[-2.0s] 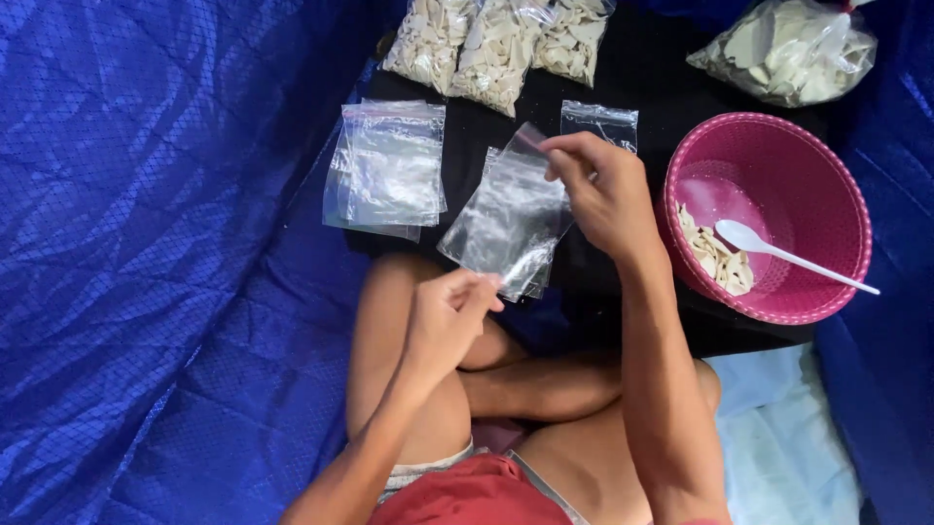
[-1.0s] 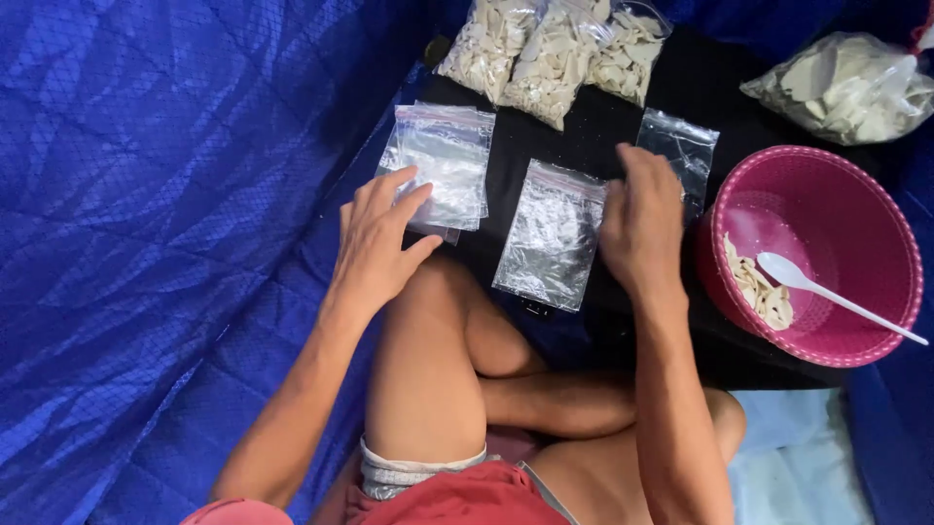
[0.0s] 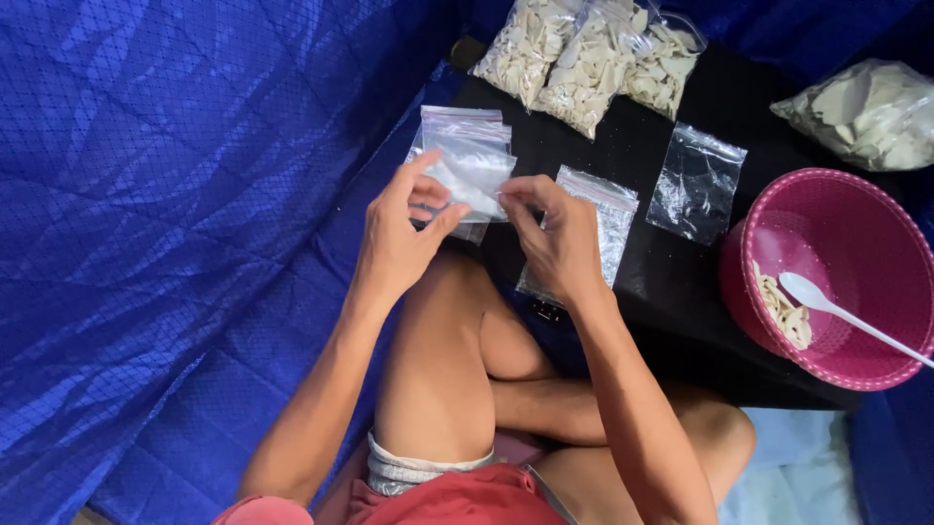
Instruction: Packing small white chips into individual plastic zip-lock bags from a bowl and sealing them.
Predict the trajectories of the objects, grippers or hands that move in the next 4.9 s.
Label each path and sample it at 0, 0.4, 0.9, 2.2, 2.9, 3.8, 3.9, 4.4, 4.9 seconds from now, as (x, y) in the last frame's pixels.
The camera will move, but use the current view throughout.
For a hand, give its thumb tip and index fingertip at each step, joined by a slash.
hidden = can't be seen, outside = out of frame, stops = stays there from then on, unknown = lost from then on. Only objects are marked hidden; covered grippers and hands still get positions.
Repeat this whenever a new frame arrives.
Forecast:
stack of smooth zip-lock bags: (464, 168) (462, 171) (484, 172) (463, 171) (448, 175) (519, 250) (528, 261) (440, 209) (484, 252)
crinkled clear zip-lock bag: (470, 178) (497, 148) (588, 153) (620, 214) hidden hidden hidden hidden hidden
left hand: (466, 209)/(438, 157) (471, 183)/(455, 136) (453, 182)/(456, 151) (433, 224)/(428, 194) (422, 216)/(396, 192) (501, 306)/(495, 230) (518, 326)/(510, 229) (421, 218)/(395, 202) (438, 276)/(423, 252)
right hand: (503, 199)/(504, 194) (515, 193)/(515, 195) (628, 166)/(620, 170) (571, 242)/(559, 212) (495, 191)/(504, 170) (560, 223)/(591, 173) (566, 231)/(594, 185) (632, 216)/(663, 176) (537, 216)/(556, 171)

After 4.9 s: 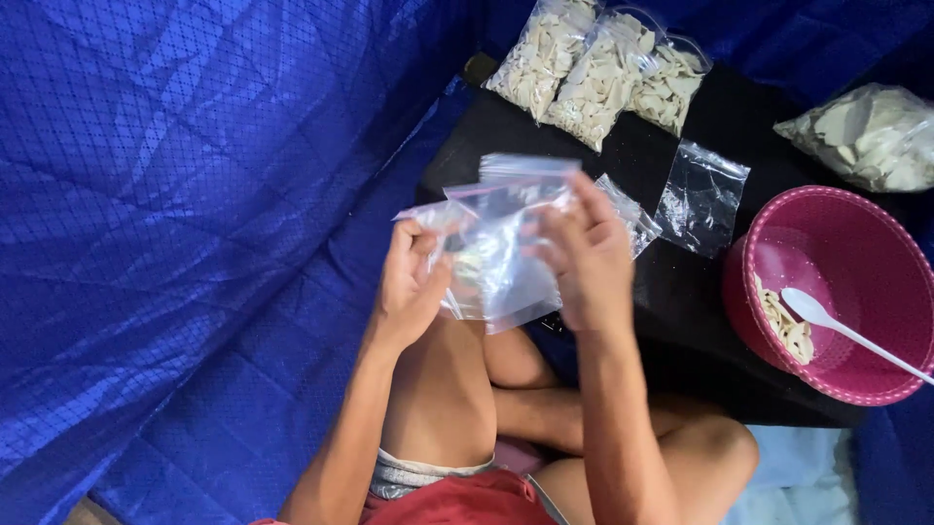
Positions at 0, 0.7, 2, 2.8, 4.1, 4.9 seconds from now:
stack of smooth zip-lock bags: (499, 245) (473, 270) (477, 264) (489, 271) (479, 279) (473, 296)
left hand: (454, 266)/(442, 242) (444, 280)/(441, 242) (420, 246)/(439, 249) (439, 251)/(456, 245) (426, 249)/(453, 262) (435, 268)/(456, 268)
right hand: (551, 213)/(569, 175) (504, 258)/(540, 211) (530, 262)/(565, 219) (536, 255)/(568, 204) (517, 269)/(530, 248) (504, 280)/(514, 257)

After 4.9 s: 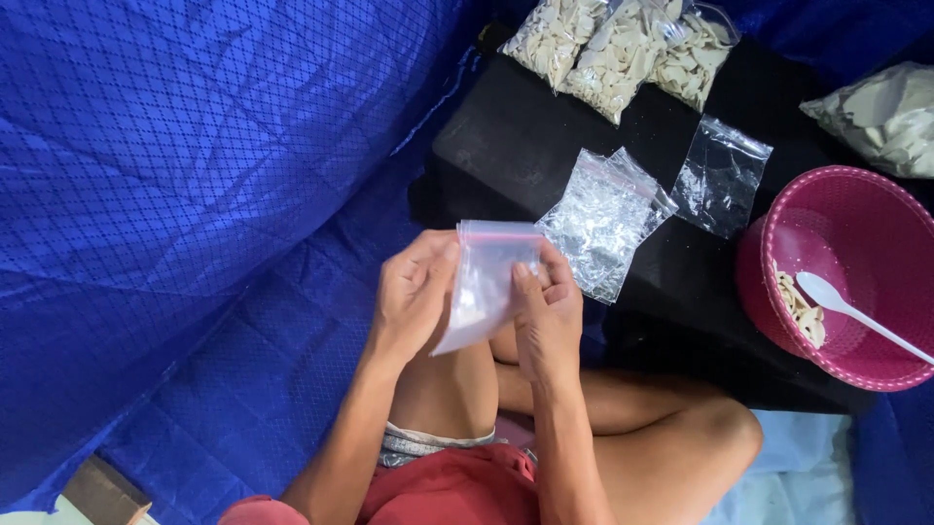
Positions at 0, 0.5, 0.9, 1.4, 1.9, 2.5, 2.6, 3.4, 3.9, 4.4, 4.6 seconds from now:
stack of smooth zip-lock bags: (489, 280) (469, 316) (471, 305) (486, 287) (478, 203) (499, 131) (500, 137) (510, 138) stops
stack of crinkled zip-lock bags: (604, 222) (604, 222) (604, 222) (604, 222) (604, 222) (604, 222) (604, 222) (678, 222) (654, 232) (642, 241) (638, 247)
left hand: (454, 250)/(476, 251) (442, 231)/(481, 218) (412, 246)/(447, 170) (459, 256)/(471, 226) (464, 140)/(446, 183) (504, 77)/(498, 66) (509, 86)/(501, 63) (550, 254)/(544, 247) (535, 248)/(525, 262) (518, 264)/(513, 281) (523, 282)/(522, 288)
right hand: (523, 265)/(534, 242) (494, 288)/(493, 266) (497, 283)/(503, 273) (513, 275)/(526, 270) (509, 245)/(541, 204) (538, 176)/(533, 161) (572, 194)/(564, 179) (608, 289)/(622, 277) (599, 298)/(613, 291) (606, 303)/(614, 306) (599, 304)/(608, 304)

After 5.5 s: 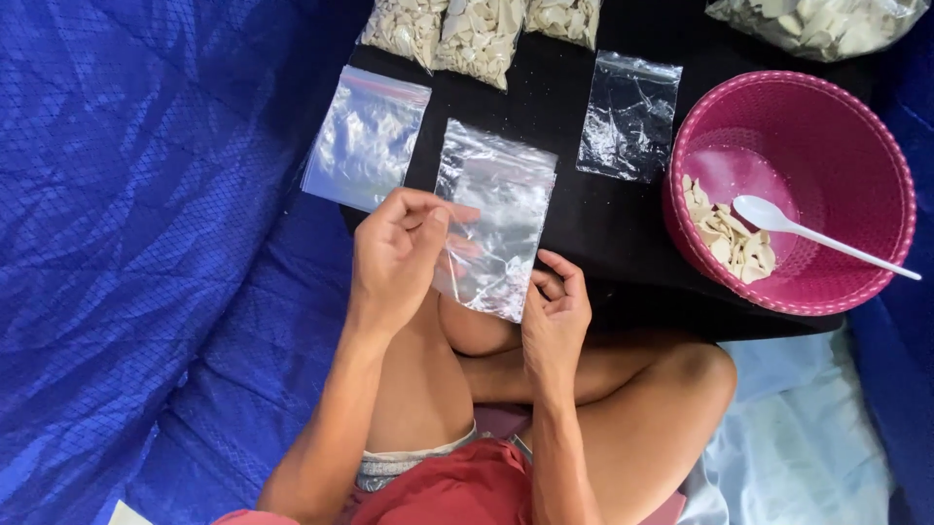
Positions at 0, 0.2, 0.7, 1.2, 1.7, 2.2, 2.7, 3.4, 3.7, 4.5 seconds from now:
stack of crinkled zip-lock bags: (493, 219) (494, 222) (502, 225) (498, 236) (492, 277) (479, 295) (446, 275) (388, 324) (298, 309) (271, 351)
left hand: (442, 215)/(453, 217) (453, 216)/(460, 218) (467, 228)/(479, 234) (454, 238)/(430, 232) (457, 269)/(468, 284) (420, 265)/(459, 244) (422, 276)/(429, 268) (373, 292)/(389, 297) (269, 312)/(278, 300) (497, 267)/(507, 257)
right hand: (521, 276)/(543, 253) (521, 276)/(542, 253) (521, 275)/(543, 254) (529, 283)/(545, 255) (509, 291)/(500, 263) (528, 273)/(513, 294) (465, 265)/(460, 259) (381, 273)/(388, 284) (308, 275)/(305, 257) (558, 286)/(566, 239)

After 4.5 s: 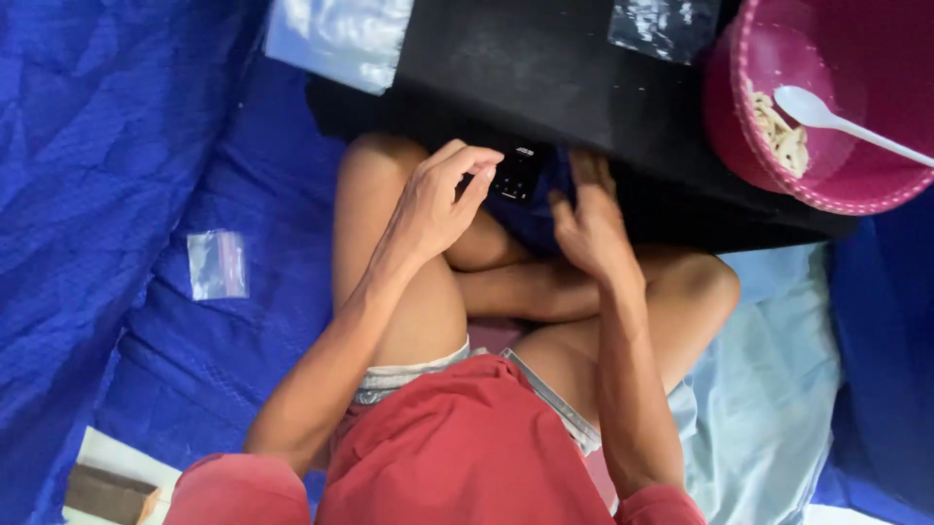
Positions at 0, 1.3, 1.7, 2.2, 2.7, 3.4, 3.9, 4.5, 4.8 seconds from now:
single clear zip-lock bag: (661, 25) (661, 25) (641, 57) (635, 198) (719, 274) (782, 310) (787, 291) (739, 298) (722, 280)
left hand: (489, 172)/(500, 160) (631, 86)/(648, 27) (604, 127)/(597, 130) (581, 209)/(600, 198) (702, 279)/(710, 276) (800, 327)/(807, 319) (820, 336)/(821, 324) (719, 363)/(863, 264) (729, 323)/(835, 253)
right hand: (552, 196)/(563, 142) (673, 146)/(731, 82) (691, 149)/(716, 100) (683, 240)/(722, 189) (827, 315)/(883, 300) (865, 382)/(917, 361) (813, 352)/(853, 335) (764, 340)/(773, 324) (780, 325)/(775, 296)

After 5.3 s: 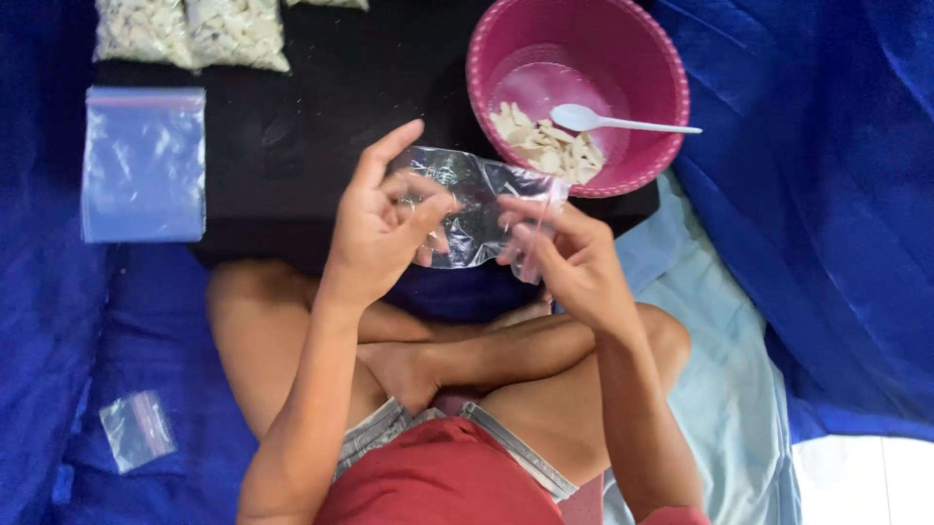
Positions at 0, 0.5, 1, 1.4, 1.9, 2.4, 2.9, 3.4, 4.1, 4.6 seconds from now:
single clear zip-lock bag: (479, 209) (458, 233) (450, 241) (430, 258) (395, 264) (402, 227) (429, 187) (432, 190) (429, 188) (433, 181)
pink plastic bowl: (578, 89) (578, 89) (578, 89) (578, 89) (578, 89) (578, 89) (571, 116) stops
white plastic spoon: (617, 122) (617, 122) (617, 122) (617, 122) (617, 122) (617, 122) (617, 122) (607, 137) (579, 73) (554, 149)
left hand: (444, 205)/(414, 129) (409, 189)/(390, 123) (386, 194)/(366, 122) (417, 289)/(383, 166) (425, 291)/(412, 198) (416, 228)/(409, 145) (441, 158)/(441, 86) (427, 156)/(446, 93) (405, 148)/(440, 88) (423, 177)/(431, 87)
right hand: (521, 234)/(507, 202) (481, 265)/(479, 197) (470, 290)/(462, 204) (444, 317)/(423, 228) (462, 254)/(461, 296) (620, 121)/(606, 99) (530, 239)/(546, 204) (645, 149)/(632, 154) (607, 74)/(585, 74) (589, 160)/(565, 148)

